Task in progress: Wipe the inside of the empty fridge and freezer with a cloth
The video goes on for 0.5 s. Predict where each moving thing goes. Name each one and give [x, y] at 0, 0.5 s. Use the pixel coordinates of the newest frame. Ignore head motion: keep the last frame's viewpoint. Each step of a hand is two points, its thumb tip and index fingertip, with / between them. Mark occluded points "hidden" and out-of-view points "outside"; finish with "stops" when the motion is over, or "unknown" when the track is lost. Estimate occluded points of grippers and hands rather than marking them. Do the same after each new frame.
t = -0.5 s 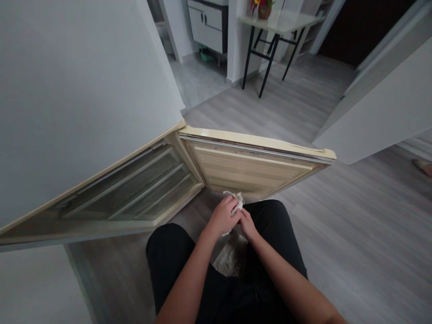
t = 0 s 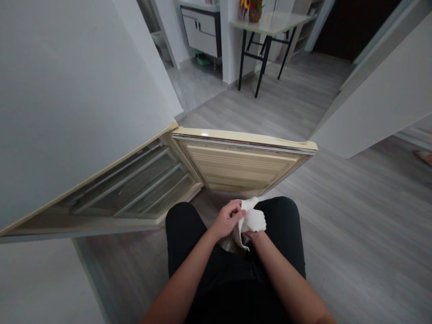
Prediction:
white cleaning cloth: [249, 219] [201, 196]
left hand: [243, 209]/[236, 215] [201, 206]/[199, 217]

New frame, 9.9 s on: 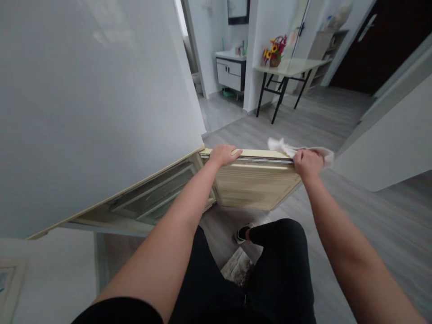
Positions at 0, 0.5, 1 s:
white cleaning cloth: [304, 152] [310, 155] [313, 162]
small marble-patterned stool: [237, 268] [240, 281] [253, 312]
left hand: [243, 149]/[235, 152] [244, 238]/[239, 231] [261, 296]/[250, 272]
right hand: [312, 149]/[305, 152] [287, 158]/[297, 158] [288, 166]/[301, 164]

